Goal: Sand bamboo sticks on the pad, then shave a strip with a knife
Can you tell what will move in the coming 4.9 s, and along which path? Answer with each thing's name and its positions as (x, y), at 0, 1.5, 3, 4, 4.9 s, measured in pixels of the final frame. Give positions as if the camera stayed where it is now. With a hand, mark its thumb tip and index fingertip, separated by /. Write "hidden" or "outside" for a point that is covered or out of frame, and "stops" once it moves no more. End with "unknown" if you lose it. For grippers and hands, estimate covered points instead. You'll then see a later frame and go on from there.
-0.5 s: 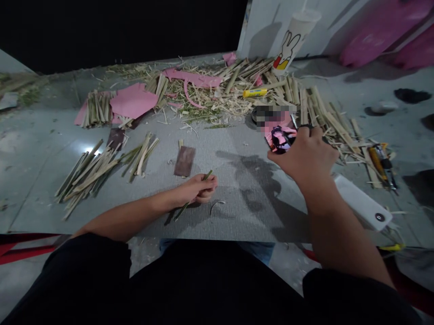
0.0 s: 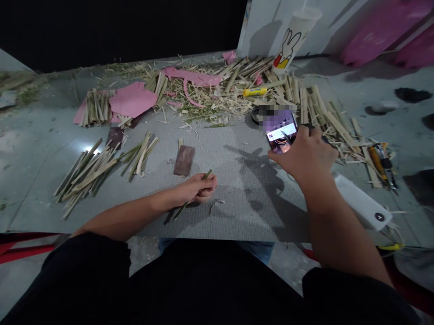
smartphone: (281, 132) (281, 134) (286, 143) stops
left hand: (220, 183)/(207, 187) (222, 183)/(212, 186) (219, 176)/(211, 189) (216, 168)/(211, 188) (217, 169)/(211, 189)
right hand: (269, 153)/(296, 133) (267, 153)/(300, 118) (300, 143)/(306, 150) (299, 150)/(308, 153) (297, 152)/(307, 154)

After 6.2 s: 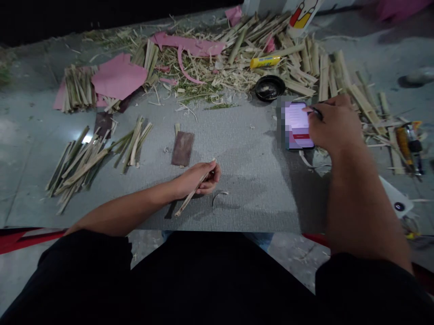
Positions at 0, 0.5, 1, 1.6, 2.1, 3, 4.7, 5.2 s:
green utility knife: (320, 116) (320, 115) (323, 117) (320, 118) (322, 118) (322, 119) hidden (330, 116)
right hand: (308, 116)/(304, 110) (311, 119)/(304, 107) (313, 120)/(305, 111) (310, 122)/(301, 115) (312, 120)/(302, 119) (311, 122)/(302, 113) unknown

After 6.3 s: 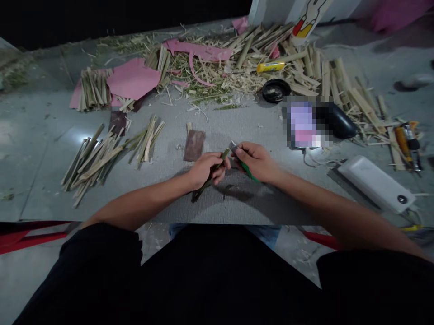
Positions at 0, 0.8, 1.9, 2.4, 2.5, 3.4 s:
green utility knife: (245, 166) (252, 178) (255, 179) (252, 179) stops
left hand: (224, 161)/(226, 167) (232, 160)/(224, 169) (248, 168)/(229, 176) (248, 167)/(229, 176) (247, 166)/(228, 175) (243, 164)/(225, 178)
right hand: (229, 151)/(236, 159) (232, 165)/(234, 175) (232, 168)/(237, 176) (232, 167)/(236, 177) stops

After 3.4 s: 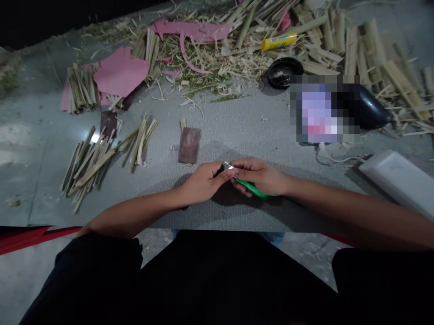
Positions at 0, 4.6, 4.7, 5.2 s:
green bamboo strip: (207, 184) (247, 163) (208, 178) (207, 178)
green utility knife: (248, 185) (383, 138) (392, 140) hidden
left hand: (241, 168)/(222, 182) (261, 159)/(248, 164) (238, 162)/(219, 158) (224, 163)/(216, 165)
right hand: (227, 171)/(235, 181) (332, 115)/(355, 123) (335, 121)/(356, 126) unknown

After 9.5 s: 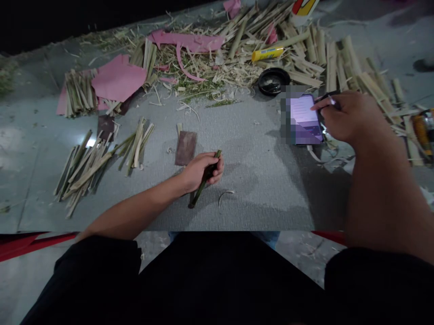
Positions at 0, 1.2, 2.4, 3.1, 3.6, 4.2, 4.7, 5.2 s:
green utility knife: hidden (330, 105) hidden (351, 100) (326, 111) (249, 174) (246, 173) (250, 183)
left hand: (220, 162)/(217, 167) (220, 162)/(217, 167) (220, 162)/(217, 167) (220, 162)/(217, 167) (220, 163)/(217, 167) (221, 165)/(222, 172) (222, 161)/(219, 168) (241, 177)/(222, 177)

